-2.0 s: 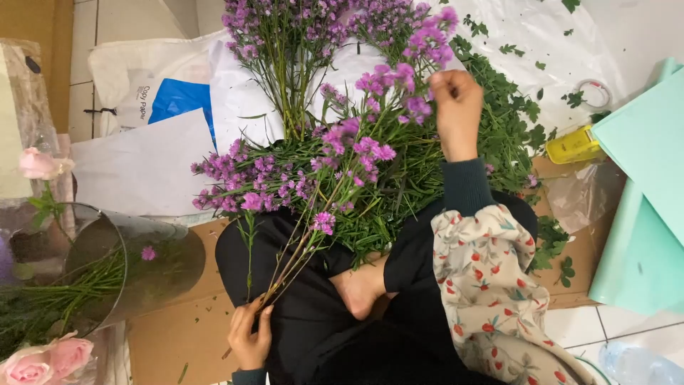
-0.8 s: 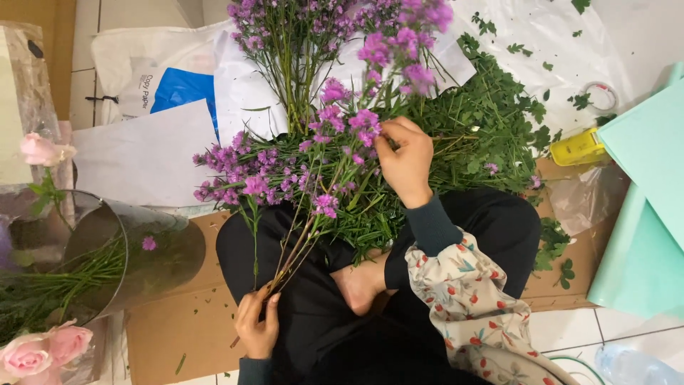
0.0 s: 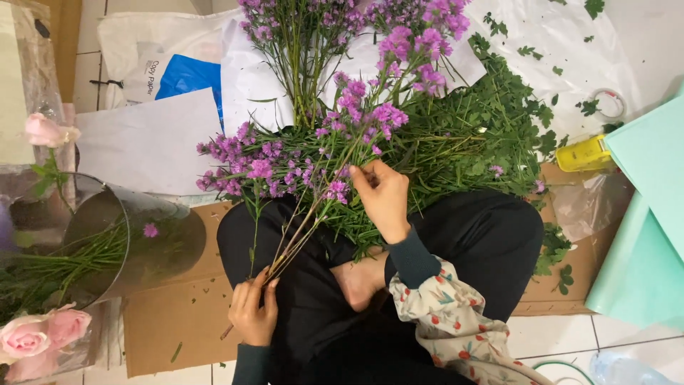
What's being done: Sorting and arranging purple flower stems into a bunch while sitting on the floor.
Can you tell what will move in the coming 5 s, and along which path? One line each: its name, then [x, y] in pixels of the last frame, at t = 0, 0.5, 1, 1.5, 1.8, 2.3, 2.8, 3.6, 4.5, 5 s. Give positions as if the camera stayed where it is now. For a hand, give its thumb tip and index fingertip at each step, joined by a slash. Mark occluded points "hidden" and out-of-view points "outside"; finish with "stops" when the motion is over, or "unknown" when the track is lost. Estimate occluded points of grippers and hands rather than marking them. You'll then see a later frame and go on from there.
branching purple flower stem: [344, 160] [358, 161] [348, 159] [353, 166] [361, 167] [361, 168] [357, 168] [341, 152] [354, 166] [357, 170]
left hand: [271, 279]/[266, 268] [278, 278]/[273, 269] [273, 282]/[268, 274] [264, 280]/[271, 279] [263, 279]/[270, 277] [260, 275]/[269, 277] [267, 278]/[275, 279] [265, 284]/[274, 294] [263, 289]/[262, 290] [266, 289]/[264, 290]
right hand: [355, 170]/[361, 178] [345, 192]/[350, 194] [361, 168]/[369, 146] [344, 199]/[349, 204] [381, 166]/[391, 146] [377, 167]/[383, 165] [367, 180]/[370, 179] [348, 169]/[336, 143] [387, 152]/[394, 142] [392, 150]/[394, 150]

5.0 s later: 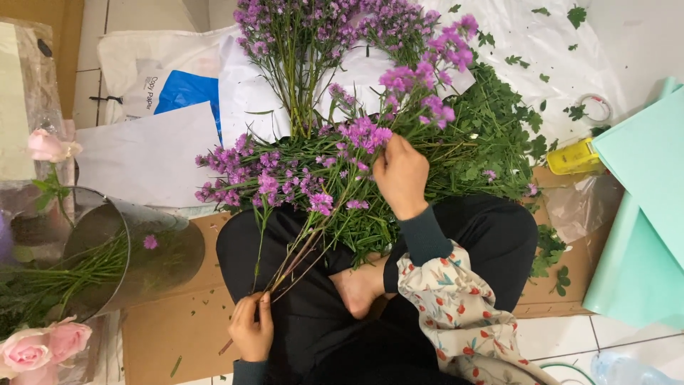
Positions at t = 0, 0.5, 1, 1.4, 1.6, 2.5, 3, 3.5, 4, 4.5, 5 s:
branching purple flower stem: [353, 176] [346, 172] [349, 176] [347, 175] [343, 172] [337, 169] [330, 167] [333, 162] [333, 167] [338, 168] [329, 152]
left hand: [265, 296]/[264, 298] [262, 296]/[265, 300] [264, 297]/[270, 306] [264, 296]/[272, 312] [262, 294]/[272, 309] [263, 294]/[272, 309] [259, 293]/[268, 308] [259, 292]/[269, 308] [261, 291]/[270, 306] [263, 291]/[271, 307] [264, 280]/[275, 295]
right hand: [386, 156]/[388, 155] [395, 146]/[394, 141] [407, 131]/[412, 119] [399, 126]/[400, 123] [381, 147]/[384, 147] [375, 110]/[378, 122] [372, 147]/[377, 153] [387, 99]/[384, 111] [384, 121]/[383, 120] [405, 117]/[403, 115] [370, 175]/[369, 158]

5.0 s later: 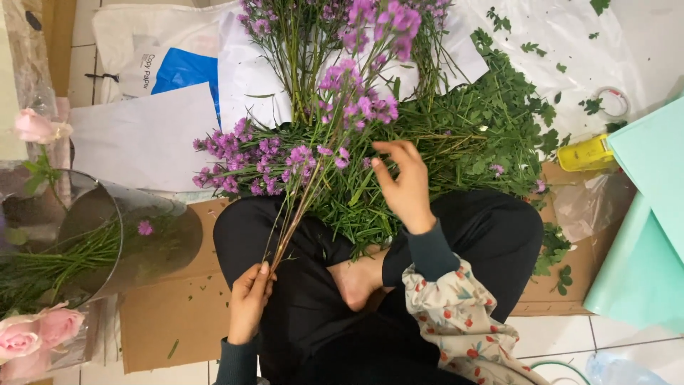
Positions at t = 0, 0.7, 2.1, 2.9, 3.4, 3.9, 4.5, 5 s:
branching purple flower stem: [333, 139] [350, 146] [362, 163] [358, 163] [357, 166] [360, 164] [357, 161] [336, 149]
left hand: [264, 266]/[275, 282] [278, 269]/[279, 275] [280, 270]/[276, 272] [275, 272]/[274, 265] [275, 273]/[275, 267] [277, 275]/[277, 269] [275, 276]/[275, 268] [272, 262]/[273, 262]
right hand: [375, 164]/[375, 146] [358, 130]/[365, 103] [398, 158]/[402, 159] [382, 165]/[376, 156] [364, 146]/[372, 145] [371, 151]/[376, 153] [365, 173]/[371, 171] unknown

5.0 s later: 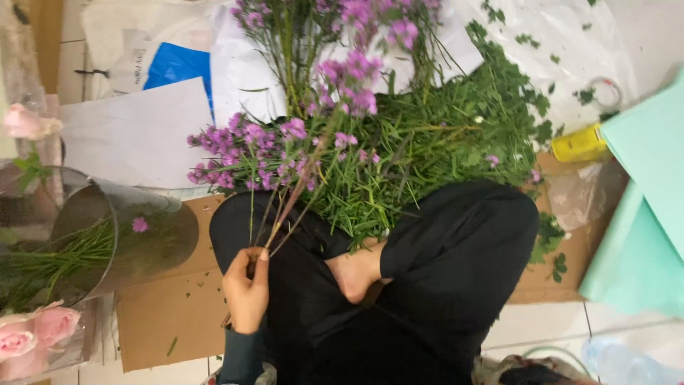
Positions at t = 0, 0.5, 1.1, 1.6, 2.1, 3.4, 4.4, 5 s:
branching purple flower stem: [323, 139] [323, 128] [324, 123] [321, 120] [320, 121] [335, 140] [327, 136] [339, 139]
left hand: [263, 256]/[264, 255] [265, 255]/[270, 254] [266, 254]/[271, 254] [265, 255]/[272, 254] [273, 263]/[272, 263] [277, 274]/[275, 276] [275, 273]/[279, 276] [281, 273]/[286, 277]

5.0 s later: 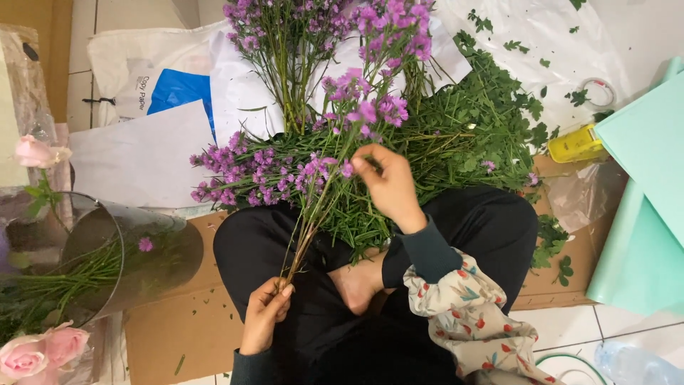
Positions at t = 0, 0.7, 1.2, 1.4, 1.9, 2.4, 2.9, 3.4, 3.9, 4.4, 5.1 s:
branching purple flower stem: [342, 155] [325, 143] [325, 143] [325, 143] [330, 142] [326, 140] [323, 137] [331, 132] [333, 126] [324, 125] [339, 131]
left hand: [288, 289]/[292, 293] [288, 283]/[296, 289] [289, 284]/[297, 289] [289, 284]/[297, 288] [291, 285]/[299, 289] [291, 283]/[299, 288] [291, 280]/[301, 286] [299, 273]/[309, 282] [310, 258]/[322, 266] [308, 251]/[324, 262] [311, 260]/[326, 269]
right hand: [359, 166]/[354, 159] [336, 208]/[333, 208] [341, 174]/[342, 181] [335, 189]/[335, 192] [347, 162]/[348, 152] [346, 186]/[352, 172] [336, 187]/[332, 184] [336, 186]/[332, 187] [319, 205]/[319, 205] [354, 165]/[355, 150] [369, 118]/[381, 101]

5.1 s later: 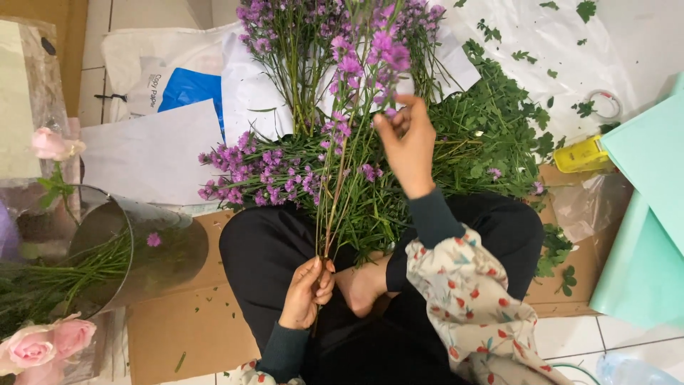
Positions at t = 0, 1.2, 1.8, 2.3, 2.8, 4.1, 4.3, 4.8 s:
branching purple flower stem: [348, 134] [346, 133] [337, 135] [337, 140] [340, 141] [336, 141] [329, 143] [337, 144]
left hand: [317, 259]/[331, 269] [316, 257]/[332, 267] [322, 243]/[341, 255] [326, 243]/[344, 256] [328, 245]/[347, 258] [326, 245]/[345, 257] [323, 244]/[342, 256] [328, 239]/[347, 251]
right hand: [379, 122]/[392, 105] [379, 161]/[377, 148] [357, 233]/[362, 225] [378, 201]/[380, 196] [377, 197]/[378, 201] [402, 175]/[398, 173] [405, 177]/[401, 173] [363, 205]/[360, 209]

